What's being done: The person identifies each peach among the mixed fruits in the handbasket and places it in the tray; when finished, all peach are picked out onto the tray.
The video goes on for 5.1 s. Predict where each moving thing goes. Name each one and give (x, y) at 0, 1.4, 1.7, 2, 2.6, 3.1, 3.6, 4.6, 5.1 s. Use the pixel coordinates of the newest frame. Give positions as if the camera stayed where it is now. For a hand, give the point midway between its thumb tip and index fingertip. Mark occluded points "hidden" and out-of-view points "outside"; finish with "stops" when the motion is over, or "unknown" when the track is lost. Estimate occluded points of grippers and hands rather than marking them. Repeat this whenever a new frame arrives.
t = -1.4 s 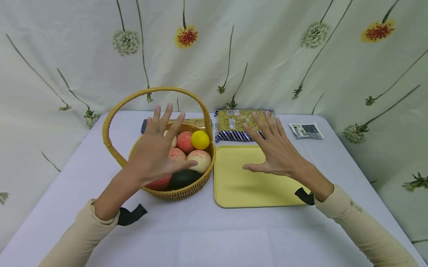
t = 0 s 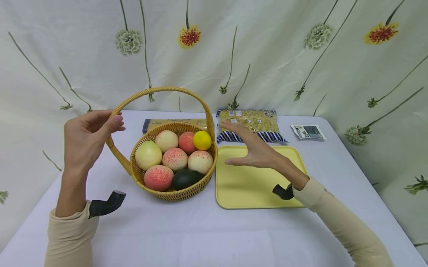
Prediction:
right hand: (215, 143) (179, 145) (169, 144) (162, 145) (156, 151) (156, 153) (156, 154) (161, 162) (162, 160)

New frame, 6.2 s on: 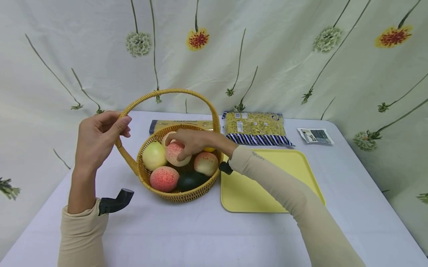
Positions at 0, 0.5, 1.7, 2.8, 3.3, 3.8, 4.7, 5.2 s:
speckled pink and cream peach: (178, 154) (175, 149) (192, 145) (225, 145) (235, 147) (238, 153) (239, 159) (239, 159)
right hand: (164, 151) (162, 146) (180, 143) (214, 142) (225, 144) (228, 151) (228, 156) (229, 155)

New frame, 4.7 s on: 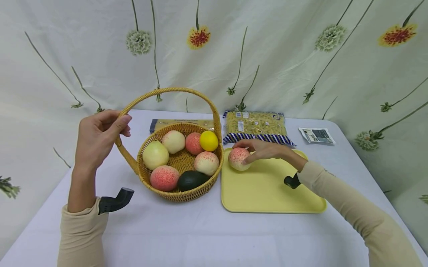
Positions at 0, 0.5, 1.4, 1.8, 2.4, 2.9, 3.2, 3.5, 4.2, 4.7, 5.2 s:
right hand: (229, 155) (230, 155) (228, 143) (226, 137) (207, 136) (180, 146) (168, 154) (162, 159) (152, 171) (154, 174) (151, 181)

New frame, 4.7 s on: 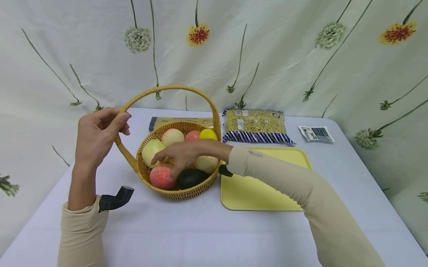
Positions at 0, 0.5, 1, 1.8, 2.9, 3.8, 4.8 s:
deep pink peach: (163, 177) (162, 177) (162, 178) (161, 177) (163, 169) (173, 162) (193, 156)
right hand: (153, 172) (150, 179) (149, 181) (149, 178) (152, 165) (161, 159) (181, 154)

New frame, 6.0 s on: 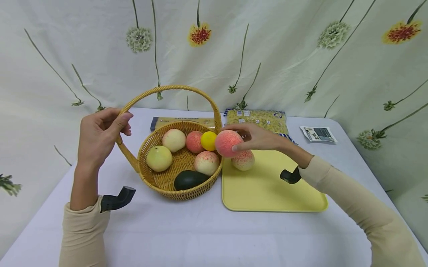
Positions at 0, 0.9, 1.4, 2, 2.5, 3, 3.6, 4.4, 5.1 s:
deep pink peach: (229, 144) (262, 143) (268, 147) (270, 152) (272, 154) (268, 158) stops
right hand: (217, 141) (251, 140) (258, 144) (261, 150) stops

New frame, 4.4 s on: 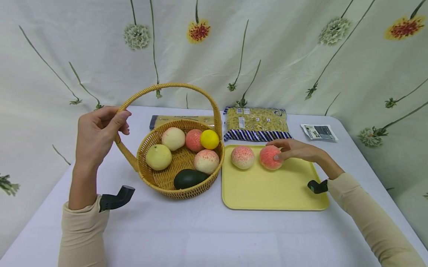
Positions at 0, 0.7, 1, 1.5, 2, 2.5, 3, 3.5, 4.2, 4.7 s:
right hand: (262, 152) (262, 151) (261, 145) (255, 136) (238, 136) (214, 148) (200, 158) (196, 159) (193, 162) (193, 164)

